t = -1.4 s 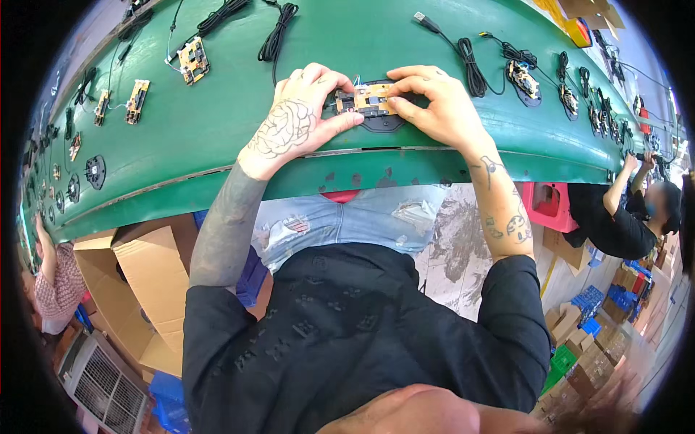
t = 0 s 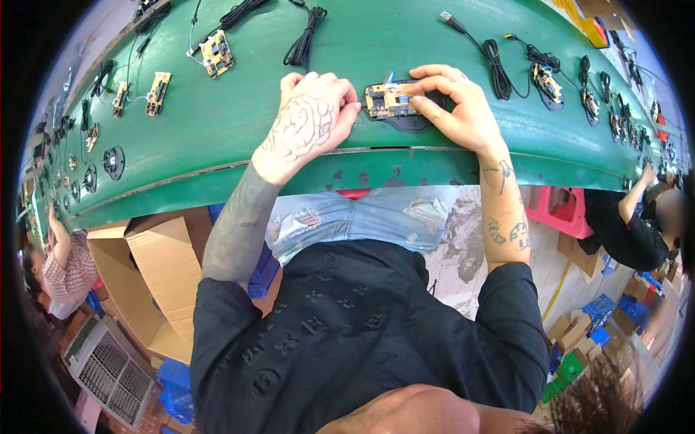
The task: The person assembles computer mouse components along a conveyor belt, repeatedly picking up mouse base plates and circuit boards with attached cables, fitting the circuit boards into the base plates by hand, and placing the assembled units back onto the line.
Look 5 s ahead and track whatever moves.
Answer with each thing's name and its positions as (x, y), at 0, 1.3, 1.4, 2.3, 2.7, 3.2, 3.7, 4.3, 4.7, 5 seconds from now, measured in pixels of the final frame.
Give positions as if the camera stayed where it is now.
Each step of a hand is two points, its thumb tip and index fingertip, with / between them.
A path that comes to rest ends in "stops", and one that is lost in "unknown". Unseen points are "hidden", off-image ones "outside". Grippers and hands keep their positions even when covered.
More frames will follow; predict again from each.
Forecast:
mouse circuit board with cable: (391, 100) (469, 34) stops
black mouse base plate: (403, 110) (467, 40) stops
mouse circuit board with cable: (216, 52) (227, 48) (236, 50) (326, 50) (344, 48) (366, 63) (378, 62) (370, 48) (373, 53) (380, 51)
black mouse base plate: (114, 163) (174, 140) (207, 127) (347, 105) (347, 105) (357, 110) (364, 110) (367, 109) (371, 114) (378, 113)
left hand: (353, 108)/(349, 102) (176, 162)/(166, 146) (214, 153)/(201, 135) (294, 90)/(278, 80) (299, 91)/(291, 93) (316, 101)/(310, 96) (325, 93)/(319, 81) (329, 96)/(333, 80) (333, 106)/(334, 89) (342, 104)/(347, 93)
right hand: (415, 103)/(414, 94) (242, 60)/(242, 31) (256, 60)/(251, 37) (332, 76)/(321, 22) (348, 72)/(345, 30) (372, 85)/(359, 44) (377, 70)/(381, 40) (377, 111)/(379, 101) (384, 116)/(383, 103) (389, 67)/(399, 46)

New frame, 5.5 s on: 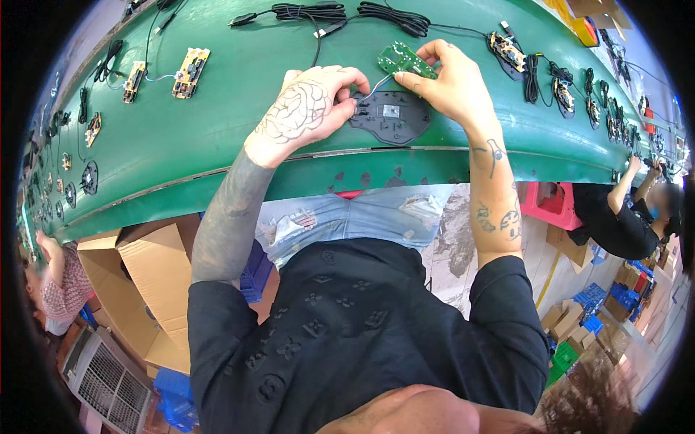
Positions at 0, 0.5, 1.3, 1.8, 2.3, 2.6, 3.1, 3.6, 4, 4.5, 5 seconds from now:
mouse circuit board with cable: (407, 63) (412, 59) (397, 107) (399, 111) (408, 106) (410, 108) (415, 108) (424, 111) (420, 106) (475, 56) (490, 56)
black mouse base plate: (390, 116) (398, 113) (404, 116) (406, 120) (411, 116) (414, 117) (419, 118) (427, 120) (427, 116) (461, 89) (494, 63)
mouse circuit board with cable: (190, 73) (190, 73) (190, 73) (190, 73) (190, 73) (190, 73) (190, 73) (190, 73) (190, 73) (190, 73) (294, 53)
black mouse base plate: (90, 178) (90, 178) (90, 178) (90, 178) (90, 178) (90, 178) (90, 178) (90, 178) (90, 178) (90, 178) (128, 153)
left hand: (348, 102)/(363, 89) (356, 97)/(376, 88) (354, 106)/(374, 88) (358, 108)/(378, 92) (383, 118)/(384, 89) (379, 117)/(378, 91) (365, 105)/(367, 101) (377, 109)/(384, 103) (379, 104)/(384, 99) (139, 126)/(135, 106) (125, 168)/(113, 151)
right hand: (398, 77)/(420, 56) (403, 69)/(422, 46) (418, 130)/(404, 114) (424, 127)/(405, 113) (429, 118)/(423, 98) (426, 113)/(427, 103) (430, 113)/(431, 103) (441, 113)/(435, 103) (410, 120)/(406, 105) (434, 34)/(440, 18) (280, 75)/(275, 43)

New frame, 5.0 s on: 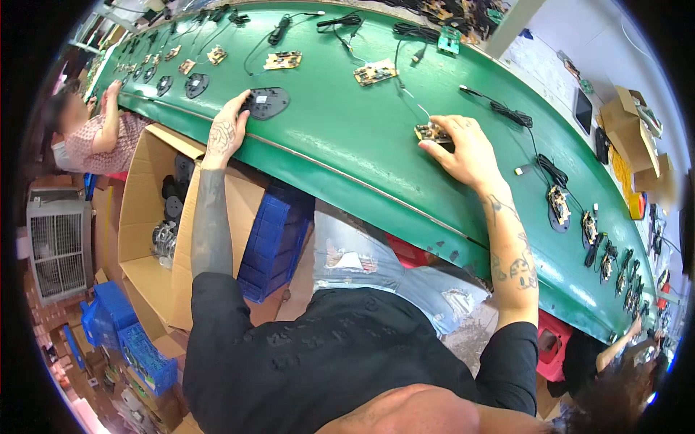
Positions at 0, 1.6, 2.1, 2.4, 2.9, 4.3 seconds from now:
mouse circuit board with cable: (433, 133) (526, 171) (505, 179) (503, 177) (504, 179) (492, 204)
black mouse base plate: (266, 103) (475, 203) (466, 204) (467, 205) (471, 209) (482, 217)
left hand: (245, 111)/(247, 89) (483, 192)/(481, 181) (447, 181)/(441, 174) (445, 183)/(441, 178) (447, 187)/(464, 187) (456, 200)/(468, 190)
right hand: (426, 145)/(434, 120) (494, 171)/(494, 160) (484, 185)/(488, 174) (484, 179)/(493, 173) (487, 185)/(504, 176) (489, 230)/(484, 207)

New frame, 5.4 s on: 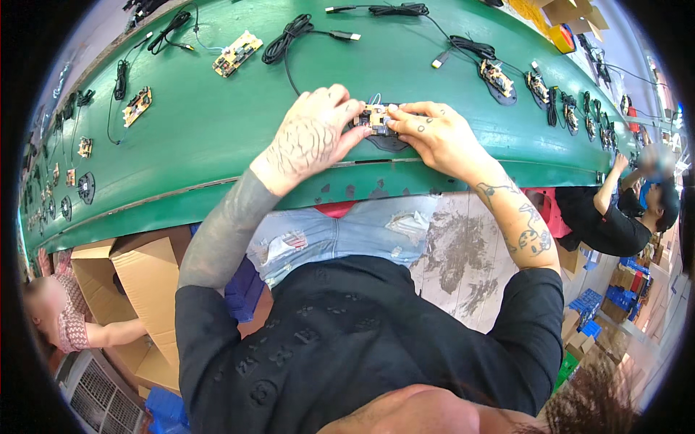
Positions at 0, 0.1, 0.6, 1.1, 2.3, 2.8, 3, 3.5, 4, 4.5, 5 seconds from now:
mouse circuit board with cable: (380, 119) (381, 119) (388, 115) (393, 116) (408, 119) (399, 116) (458, 90) (524, 98) stops
black mouse base plate: (389, 128) (388, 128) (395, 126) (401, 127) (414, 128) (408, 125) (462, 96) (525, 105) stops
cabled circuit board with small green board: (237, 53) (237, 53) (237, 53) (237, 53) (237, 53) (237, 53) (237, 53) (265, 55) (270, 31) (276, 10) hidden
left hand: (364, 130)/(362, 104) (366, 128)/(362, 103) (371, 131)/(369, 104) (378, 133)/(375, 107) (355, 120)/(362, 115) (366, 133)/(374, 116) (315, 371)/(329, 357) (148, 380)/(134, 379) (154, 402)/(153, 408) (177, 238)/(161, 238) (131, 213)/(115, 199)
right hand: (404, 136)/(390, 120) (403, 136)/(388, 121) (409, 136)/(395, 124) (411, 124)/(411, 118) (412, 124)/(412, 115) (389, 128)/(387, 115) (450, 86)/(450, 79) (266, 73)/(251, 17) (221, 26)/(221, 8) outside (158, 55)/(146, 30)

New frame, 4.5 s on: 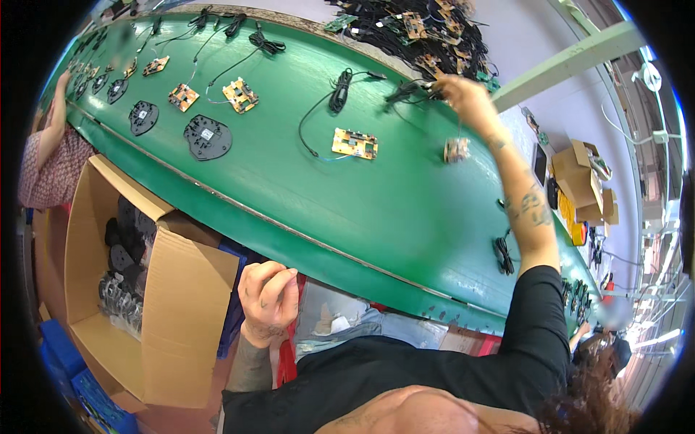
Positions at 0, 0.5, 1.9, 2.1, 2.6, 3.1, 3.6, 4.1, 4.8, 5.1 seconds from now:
mouse circuit board with cable: (355, 143) (355, 143) (498, 228) (492, 225) (485, 217) (480, 216) (482, 245) (487, 247) (478, 239) (474, 238)
black mouse base plate: (207, 137) (207, 137) (423, 250) (414, 251) (431, 253) (433, 252) (440, 257) (440, 257) (443, 264) (438, 262)
left hand: (289, 274)/(290, 269) (240, 205)/(238, 176) (390, 244)/(398, 221) (386, 255)/(392, 223) (413, 263)/(420, 230) (417, 258)/(426, 228) (442, 253)/(459, 220) (425, 239)/(421, 233) (422, 249)/(426, 243) (413, 253)/(423, 244)
right hand: (451, 92)/(437, 80) (379, 101)/(384, 64) (468, 216)/(472, 205) (469, 211)/(467, 199) (463, 213)/(470, 194) (465, 209)/(471, 191) (469, 237)/(471, 217) (466, 239)/(462, 224) (451, 234)/(466, 217) (447, 235)/(460, 214)

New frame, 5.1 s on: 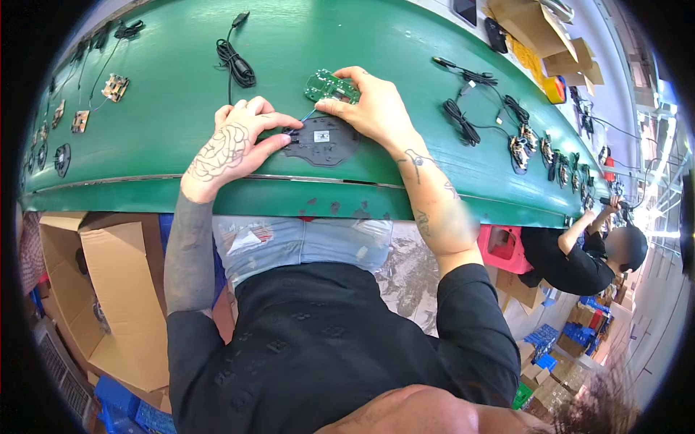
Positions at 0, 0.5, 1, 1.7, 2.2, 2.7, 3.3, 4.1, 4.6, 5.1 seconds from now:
mouse circuit board with cable: (332, 89) (328, 127) (326, 137) (330, 134) (318, 129) (318, 133) (323, 133) (318, 132) (333, 130) (455, 105)
black mouse base plate: (320, 140) (341, 142) (346, 143) (347, 148) (331, 142) (331, 145) (334, 143) (331, 141) (343, 139) (456, 114)
black mouse base plate: (63, 159) (63, 159) (63, 159) (63, 159) (63, 159) (63, 159) (63, 159) (63, 159) (63, 159) (98, 145)
left hand: (281, 140)/(293, 125) (306, 140)/(318, 117) (309, 141)/(322, 119) (309, 153)/(327, 126) (310, 151)/(315, 122) (308, 155)/(307, 124) (288, 140)/(290, 134) (299, 136)/(298, 125) (161, 110)/(154, 103) (89, 158)/(87, 134)
right hand: (320, 104)/(341, 77) (361, 133)/(352, 114) (356, 155)/(342, 139) (373, 158)/(349, 146) (353, 156)/(333, 139) (347, 141)/(349, 134) (348, 141)/(350, 134) (319, 157)/(314, 142) (350, 144)/(342, 128) (295, 65)/(296, 43)

